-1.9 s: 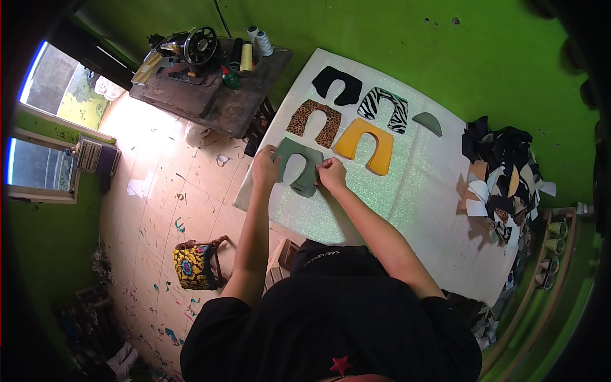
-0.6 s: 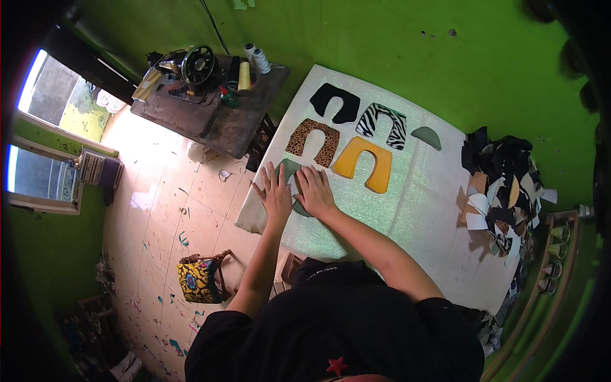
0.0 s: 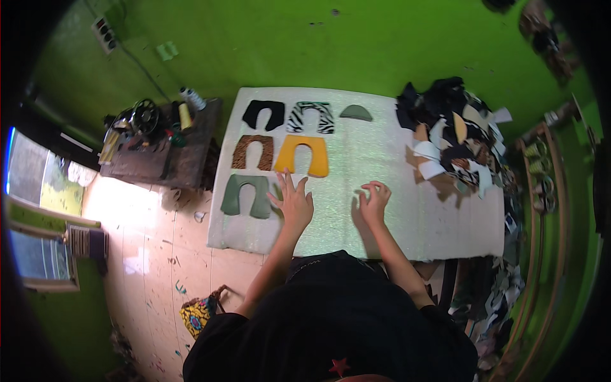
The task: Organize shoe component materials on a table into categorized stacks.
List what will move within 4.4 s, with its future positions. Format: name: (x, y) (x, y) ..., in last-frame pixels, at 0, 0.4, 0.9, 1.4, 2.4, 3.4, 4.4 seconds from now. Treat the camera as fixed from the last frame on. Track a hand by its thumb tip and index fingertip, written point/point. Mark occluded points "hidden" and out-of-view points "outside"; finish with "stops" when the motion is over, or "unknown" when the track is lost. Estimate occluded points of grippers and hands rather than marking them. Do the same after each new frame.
zebra-print shoe upper: hidden (472, 178) (472, 178) (471, 176) (471, 140) (478, 176) (446, 174)
left hand: (307, 196)/(304, 179) (377, 194)/(378, 173) (442, 184)/(443, 170) (450, 166)/(447, 161) (443, 124)/(439, 122) (441, 138)/(448, 139) (427, 157)/(430, 151)
right hand: (363, 194)/(364, 188) (431, 195)/(434, 191) (471, 184)/(473, 180) (478, 178)/(478, 172) (461, 175)/(461, 168) (477, 162)/(472, 154) (446, 159)/(434, 154)

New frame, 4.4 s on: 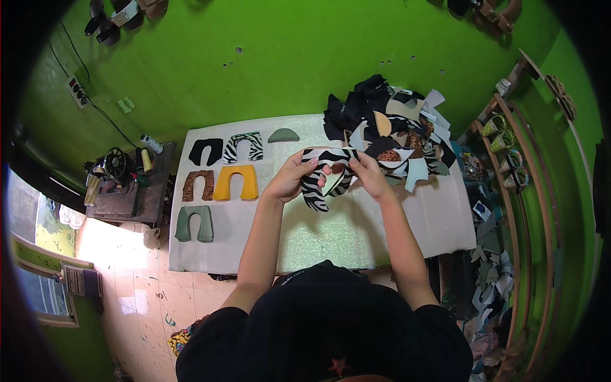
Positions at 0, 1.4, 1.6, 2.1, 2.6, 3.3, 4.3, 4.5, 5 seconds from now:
zebra-print shoe upper: (327, 170) (242, 146) stops
pale blue-grey shoe upper: (349, 155) (349, 155) (349, 155) (349, 155) (349, 155) (349, 155) (349, 155) (350, 151) (365, 145)
left hand: (318, 159)/(327, 153) (231, 154)/(228, 150) (234, 150)/(231, 146) (235, 154)/(231, 148) (245, 158)/(242, 148) (277, 173)/(275, 165) (343, 155)/(340, 156) (346, 151)/(345, 151) (370, 141)/(366, 142)
right hand: (350, 157)/(340, 155) (260, 145)/(264, 140) (263, 141)/(267, 138) (266, 148)/(272, 144) (261, 156)/(264, 145) (308, 194)/(307, 191) (389, 178)/(386, 175) (390, 172)/(387, 169) (372, 151)/(376, 141)

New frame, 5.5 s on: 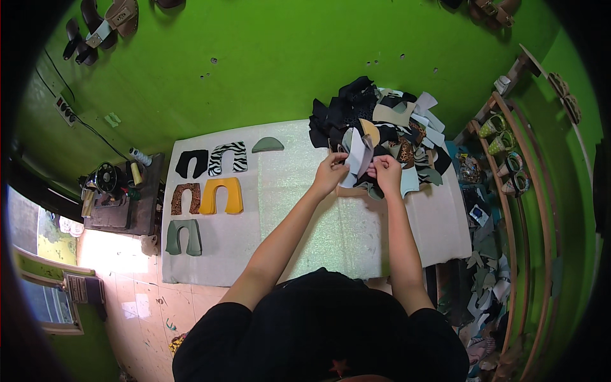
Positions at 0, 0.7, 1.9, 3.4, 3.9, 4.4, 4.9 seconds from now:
dusty pink pointed shoe upper: (367, 160) (358, 160) (347, 165) (371, 139) (407, 137) (403, 128) (322, 168)
pale blue-grey shoe upper: (354, 155) (336, 151) (306, 175) stops
left hand: (349, 164)/(347, 156) (334, 162)/(332, 160) (351, 174)/(339, 158) (329, 171)/(309, 155) (353, 185)/(347, 167) (340, 171)/(337, 165) (313, 152)/(317, 151)
right hand: (374, 159)/(372, 159) (367, 158)/(370, 156) (351, 167)/(351, 163) (387, 122)/(389, 122) (424, 124)/(421, 123) (413, 129)/(415, 123) (331, 189)/(343, 182)

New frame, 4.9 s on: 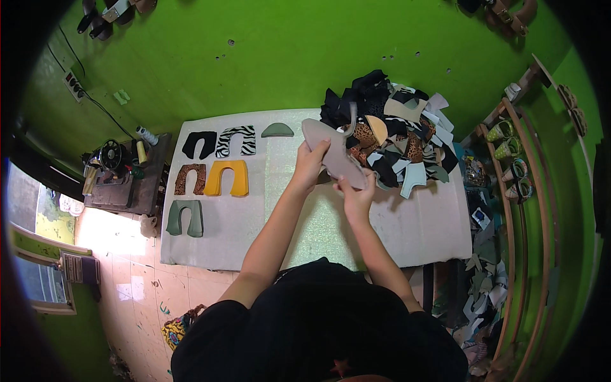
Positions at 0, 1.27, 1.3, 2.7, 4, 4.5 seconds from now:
dusty pink pointed shoe upper: (334, 155) (249, 211) (246, 210) (243, 221) (237, 218) (237, 218)
left hand: (326, 138)/(331, 137) (242, 218)/(250, 211) (238, 219)/(246, 211) (229, 229)/(226, 217) (328, 196)/(327, 182) (316, 170)/(317, 155)
right hand: (342, 176)/(354, 170) (270, 212)/(273, 208) (268, 213)/(271, 209) (264, 231)/(271, 228) (335, 208)/(346, 200) (341, 193)/(344, 186)

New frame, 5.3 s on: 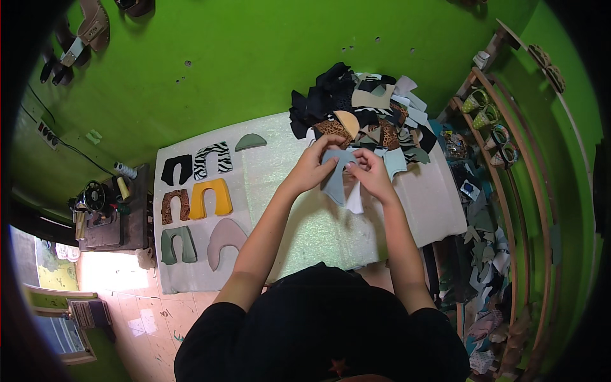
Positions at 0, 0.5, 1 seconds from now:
pale blue-grey shoe upper: (337, 174) (413, 142) hidden
left hand: (336, 159)/(342, 142) (326, 152)/(324, 143) (339, 154)/(329, 138)
right hand: (347, 165)/(347, 158) (426, 117)/(430, 117) (394, 138)/(400, 137)

